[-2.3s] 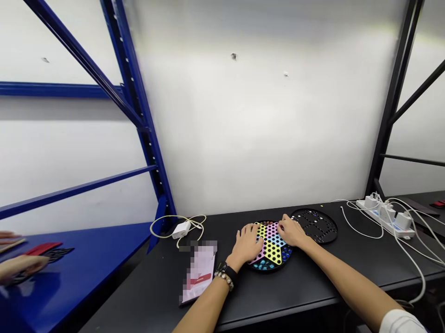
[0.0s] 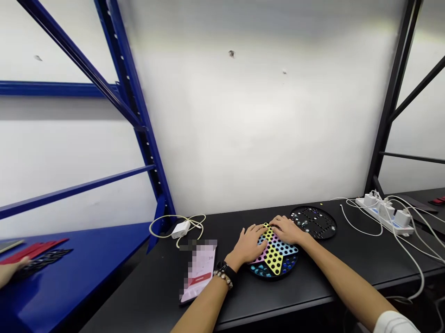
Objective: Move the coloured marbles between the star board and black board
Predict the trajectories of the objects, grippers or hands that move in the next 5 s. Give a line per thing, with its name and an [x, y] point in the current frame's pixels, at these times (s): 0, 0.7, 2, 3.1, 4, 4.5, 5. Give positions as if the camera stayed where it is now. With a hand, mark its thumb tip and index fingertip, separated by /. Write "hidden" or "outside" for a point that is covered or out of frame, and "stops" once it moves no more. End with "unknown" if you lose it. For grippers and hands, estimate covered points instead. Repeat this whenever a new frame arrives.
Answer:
right hand: [273, 227]/[269, 226] [269, 222]/[274, 231] [297, 200]/[295, 216] [274, 223]/[278, 232] [267, 229]/[270, 232] [269, 226]/[274, 232] [288, 209]/[291, 217]

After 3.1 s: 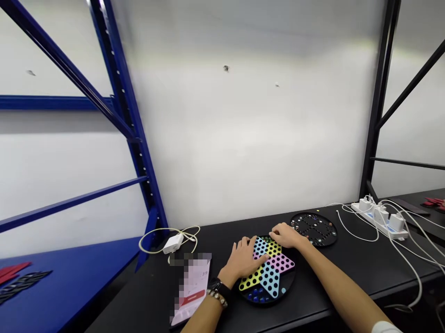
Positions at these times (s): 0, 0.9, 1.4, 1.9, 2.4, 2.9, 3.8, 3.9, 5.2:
round board with multicoloured star: [266, 268] [266, 268] [266, 269] [267, 268] [267, 268] [267, 268] [260, 261] stops
left hand: [267, 255]/[259, 236] [268, 253]/[261, 236] [268, 254]/[261, 236] [269, 254]/[261, 236] [269, 254]/[261, 236] [268, 254]/[262, 236] [260, 249]/[258, 233] [259, 249]/[259, 235] [256, 249]/[261, 239]
right hand: [272, 233]/[276, 242] [265, 239]/[268, 243] [267, 235]/[272, 242] [286, 217]/[289, 225] [273, 231]/[278, 235] [284, 217]/[289, 229] [275, 232]/[276, 240] [276, 229]/[276, 238] [266, 237]/[267, 240]

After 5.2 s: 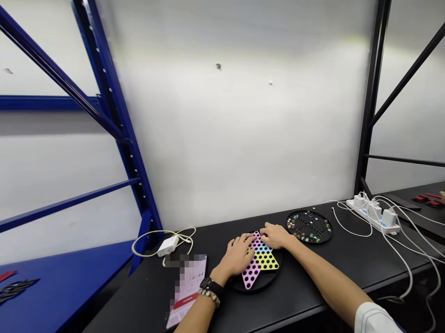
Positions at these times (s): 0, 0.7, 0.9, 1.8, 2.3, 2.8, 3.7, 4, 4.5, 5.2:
left hand: [252, 249]/[258, 238] [252, 250]/[258, 239] [253, 249]/[257, 239] [256, 255]/[258, 243] [251, 257]/[250, 239] [250, 247]/[251, 240] [251, 247]/[252, 238] [251, 247]/[252, 238] [251, 247]/[253, 237] [260, 263]/[261, 244]
right hand: [262, 236]/[263, 239] [269, 227]/[274, 238] [283, 216]/[287, 227] [264, 240]/[257, 234] [267, 234]/[269, 238] [270, 232]/[270, 235] [269, 234]/[272, 241] [269, 236]/[272, 243] [273, 220]/[276, 232] [285, 219]/[285, 221]

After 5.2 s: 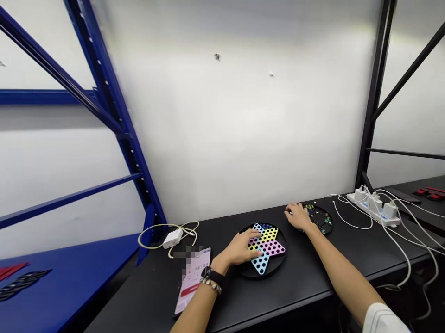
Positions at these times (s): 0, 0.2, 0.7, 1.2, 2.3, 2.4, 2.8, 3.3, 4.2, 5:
round board with multicoloured star: [260, 249] [261, 252] [261, 252] [261, 252] [263, 252] [263, 252] [256, 241] stops
left hand: [262, 254]/[262, 236] [262, 257]/[266, 238] [261, 257]/[265, 237] [262, 257]/[265, 237] [259, 244]/[254, 232] [260, 246]/[255, 233] [252, 235]/[247, 226] [257, 237]/[259, 230] [261, 237]/[264, 234] [263, 237]/[264, 236]
right hand: [286, 213]/[286, 214] [270, 223]/[268, 225] [265, 228]/[267, 231] [268, 228]/[271, 234] [293, 211]/[294, 216] [289, 211]/[289, 214] [263, 234]/[262, 230] [260, 239]/[259, 228] [300, 217]/[298, 212] [293, 219]/[292, 218]

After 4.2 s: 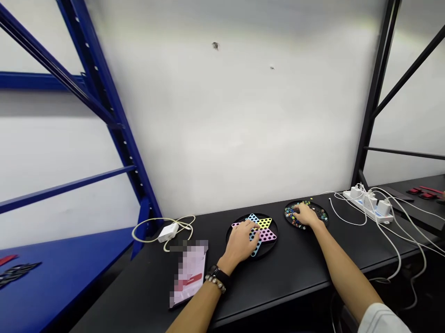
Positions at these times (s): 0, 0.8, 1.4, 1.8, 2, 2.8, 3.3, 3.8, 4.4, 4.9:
handful of dark blue marbles: hidden hidden hidden hidden [303, 204] hidden hidden [297, 205] [301, 200] [305, 196]
right hand: [296, 213]/[294, 208] [289, 216]/[288, 214] [288, 216]/[287, 215] [292, 201]/[292, 203] [302, 194]/[300, 199] [292, 210]/[298, 214] [288, 211]/[290, 217] [296, 195]/[294, 202] [288, 207]/[288, 204] [302, 187]/[300, 191]

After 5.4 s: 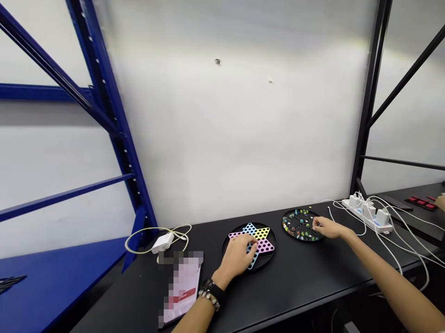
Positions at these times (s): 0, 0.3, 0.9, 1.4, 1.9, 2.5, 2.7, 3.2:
handful of dark blue marbles: [310, 211] [314, 216] [293, 228] [274, 239] stops
right hand: [313, 229]/[316, 229] [309, 206]/[311, 211] [261, 217]/[267, 229] [294, 196]/[288, 205] [310, 218]/[307, 213] [294, 213]/[296, 211] [294, 213]/[297, 213] [297, 204]/[299, 212]

